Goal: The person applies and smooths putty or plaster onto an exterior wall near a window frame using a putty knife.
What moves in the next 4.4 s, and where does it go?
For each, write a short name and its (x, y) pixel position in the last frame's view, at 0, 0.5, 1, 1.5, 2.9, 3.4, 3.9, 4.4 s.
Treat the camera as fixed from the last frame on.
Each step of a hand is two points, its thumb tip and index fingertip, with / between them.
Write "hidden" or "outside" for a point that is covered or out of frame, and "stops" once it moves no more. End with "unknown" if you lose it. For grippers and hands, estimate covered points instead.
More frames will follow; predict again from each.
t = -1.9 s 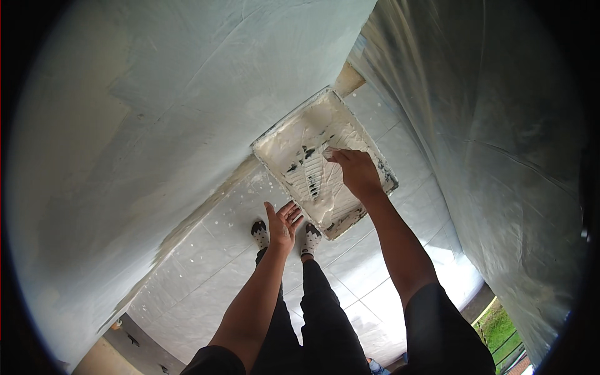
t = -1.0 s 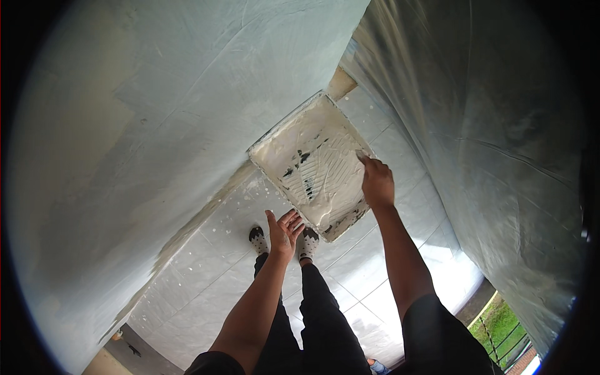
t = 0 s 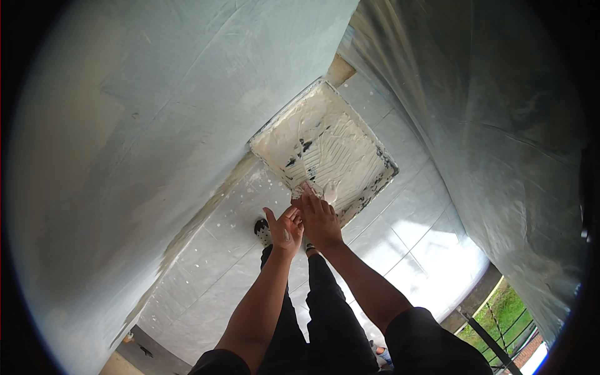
red plastic putty scraper: (304, 194) (319, 212) (325, 194) (319, 186) (324, 196) (333, 194) (363, 197) (166, 281)
left hand: (263, 209)/(299, 205) (261, 204)/(300, 202) (265, 202)/(303, 201) (265, 204)/(303, 201) (271, 206)/(307, 204) (272, 213)/(302, 210) (232, 242)/(275, 225) (101, 336)/(114, 274)
right hand: (304, 213)/(306, 195) (324, 226)/(321, 216) (331, 198)/(331, 193) (327, 185)/(327, 183) (332, 191)/(333, 190) (347, 189)/(340, 193) (381, 205)/(378, 192) (439, 330)/(210, 214)

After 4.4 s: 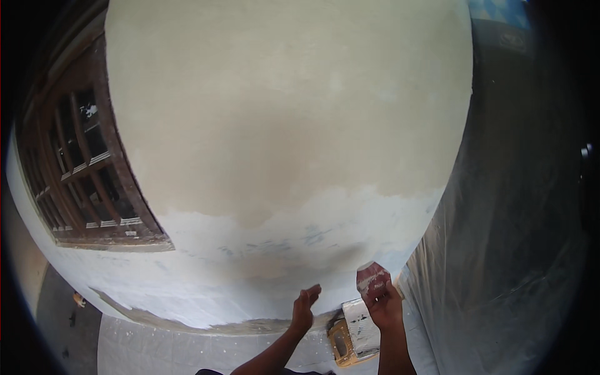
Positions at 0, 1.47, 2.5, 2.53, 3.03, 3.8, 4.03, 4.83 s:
red plastic putty scraper: (372, 280) (314, 122) (328, 126) (322, 122) (310, 124) (307, 123) (338, 140) (336, 132)
left hand: (300, 291)/(317, 287) (284, 182)/(268, 134) (289, 184)/(268, 134) (290, 184)/(269, 134) (294, 187)/(273, 137) (294, 184)/(271, 134) (288, 187)/(266, 138) unknown
right hand: (390, 283)/(379, 277) (304, 154)/(308, 123) (323, 163)/(322, 138) (319, 159)/(317, 133) (312, 159)/(307, 133) (310, 160)/(305, 134) (327, 171)/(326, 147) (325, 166)/(323, 143)

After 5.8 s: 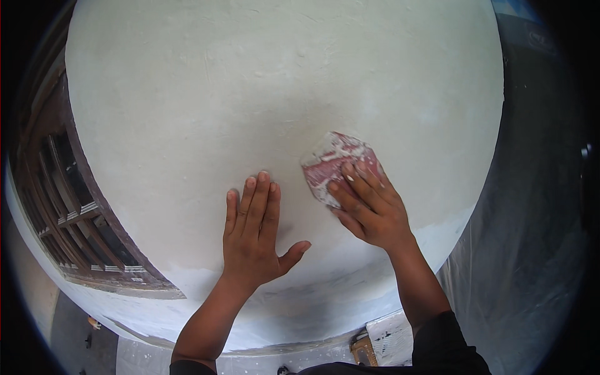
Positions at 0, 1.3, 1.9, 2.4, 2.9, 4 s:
red plastic putty scraper: (340, 169) (341, 159) (334, 174) (367, 175) (335, 169) (358, 171)
right hand: (343, 212)/(337, 189) (336, 202)/(332, 176) (334, 214)/(326, 192) (357, 212)/(354, 190) (339, 210)/(332, 188) (351, 211)/(348, 192)

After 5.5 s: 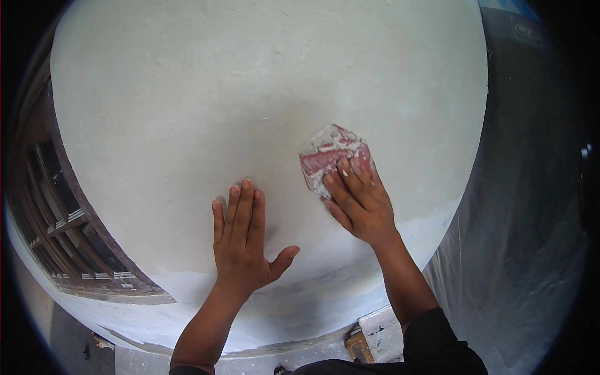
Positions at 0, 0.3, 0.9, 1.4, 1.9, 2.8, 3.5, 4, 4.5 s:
red plastic putty scraper: (336, 161) (353, 203) (380, 145) (358, 133) (379, 136) (355, 142) (336, 149) (380, 146) (327, 155)
right hand: (328, 201)/(325, 177) (365, 226)/(371, 207) (401, 142)/(396, 140) (382, 130)/(380, 130) (395, 134)/(391, 133) (377, 141)/(376, 142) (355, 147)/(357, 142) (401, 146)/(398, 146) (350, 151)/(351, 146)

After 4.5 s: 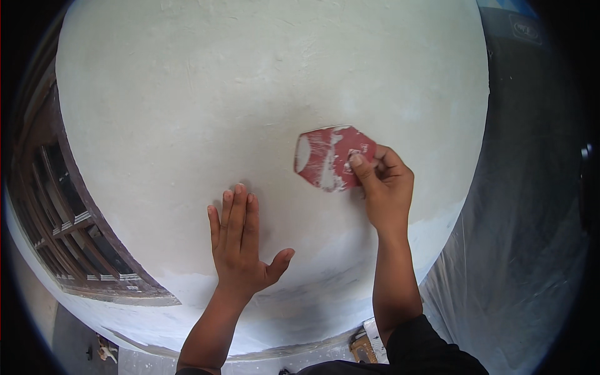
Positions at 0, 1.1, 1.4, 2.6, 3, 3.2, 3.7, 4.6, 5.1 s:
red plastic putty scraper: (334, 158) (329, 160) (337, 163) (381, 354) (410, 352) (417, 347) (398, 352) (382, 357) (386, 358)
right hand: (356, 155)/(357, 150) (351, 157)/(352, 152) (364, 160)/(362, 158) (389, 356)/(388, 351) (416, 352)/(414, 349) (422, 348)/(421, 350) (403, 349)/(404, 351) (386, 356)/(386, 355) (393, 355)/(390, 356)

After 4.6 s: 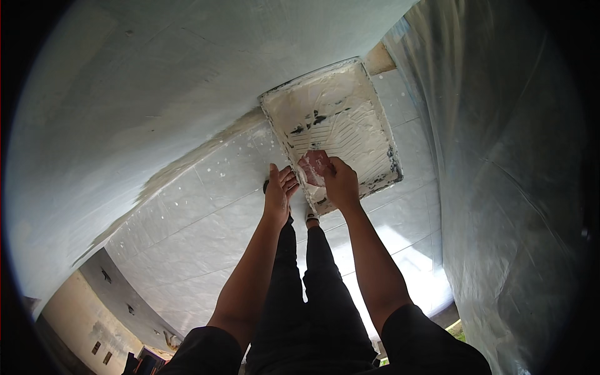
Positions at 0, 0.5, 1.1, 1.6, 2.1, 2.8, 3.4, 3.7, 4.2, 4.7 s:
red plastic putty scraper: (316, 168) (325, 173) (382, 180) hidden hidden hidden hidden hidden hidden hidden
left hand: (270, 164)/(292, 169) (263, 167)/(287, 170) (131, 208)/(205, 148) unknown
right hand: (324, 169)/(326, 164) (337, 170)/(332, 167) (443, 221)/(411, 154) unknown

